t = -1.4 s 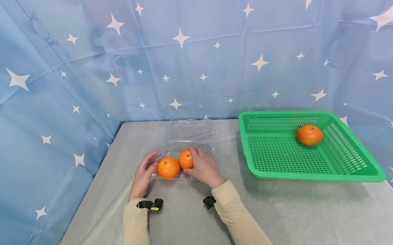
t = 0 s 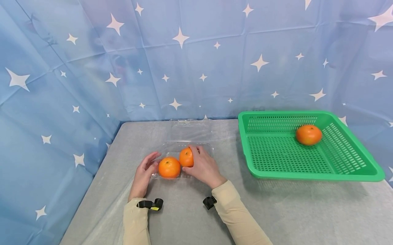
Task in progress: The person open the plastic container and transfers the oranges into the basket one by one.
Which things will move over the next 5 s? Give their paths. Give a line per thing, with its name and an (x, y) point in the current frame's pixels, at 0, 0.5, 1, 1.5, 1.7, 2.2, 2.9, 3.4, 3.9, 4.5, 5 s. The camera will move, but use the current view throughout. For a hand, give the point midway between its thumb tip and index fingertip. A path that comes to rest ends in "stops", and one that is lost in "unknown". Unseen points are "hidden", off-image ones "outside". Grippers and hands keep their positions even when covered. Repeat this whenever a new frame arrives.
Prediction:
orange: (188, 157) (188, 155) (188, 153) (190, 151) (190, 150) (190, 150) (190, 150) (191, 149) (192, 148) (194, 147) (196, 145)
right hand: (190, 157) (190, 155) (190, 153) (192, 150) (192, 150) (192, 149) (191, 149) (193, 148) (194, 147) (196, 146) (198, 144)

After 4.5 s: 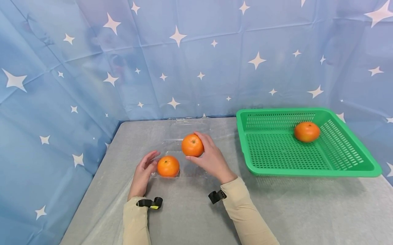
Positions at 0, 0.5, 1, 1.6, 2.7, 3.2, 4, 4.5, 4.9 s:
orange: (193, 146) (194, 144) (195, 143) (195, 143) (195, 142) (195, 142) (189, 146) (182, 150) (180, 151)
right hand: (195, 144) (196, 143) (197, 142) (197, 142) (197, 141) (196, 141) (190, 145) (182, 150) (181, 151)

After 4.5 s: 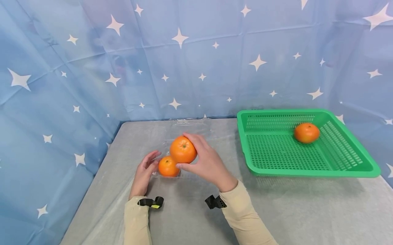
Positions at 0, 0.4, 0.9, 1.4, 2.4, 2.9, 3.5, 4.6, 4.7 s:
orange: (184, 150) (183, 150) (184, 151) (188, 151) (197, 149) (201, 149) (202, 147) (203, 157) (205, 157)
right hand: (184, 150) (183, 151) (185, 152) (190, 151) (196, 151) (201, 150) (202, 149) (204, 162) (206, 162)

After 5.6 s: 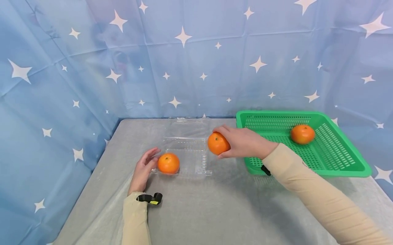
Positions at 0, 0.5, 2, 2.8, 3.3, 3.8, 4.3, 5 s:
orange: (219, 144) (224, 135) (246, 115) (256, 120) (263, 124) (267, 127) (269, 129) (271, 132)
right hand: (220, 147) (225, 138) (248, 114) (261, 117) (268, 120) (271, 124) (274, 126) (276, 128)

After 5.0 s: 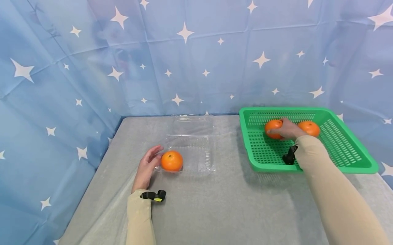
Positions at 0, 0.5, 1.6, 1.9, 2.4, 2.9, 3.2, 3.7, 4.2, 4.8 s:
orange: (275, 129) (275, 129) (277, 130) (278, 130) (282, 130) stops
right hand: (280, 125) (280, 126) (282, 127) (285, 127) (287, 128) (288, 127) (289, 126) (292, 124) (294, 116) (287, 108)

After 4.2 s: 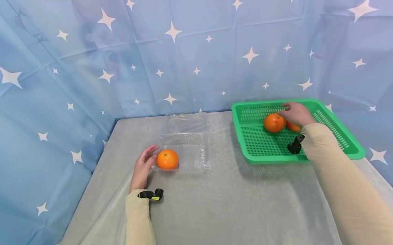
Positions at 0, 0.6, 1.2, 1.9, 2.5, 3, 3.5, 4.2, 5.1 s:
right hand: (284, 109) (276, 101) (264, 102) (249, 110) (232, 121) (220, 131) (209, 138) (196, 149) (186, 156)

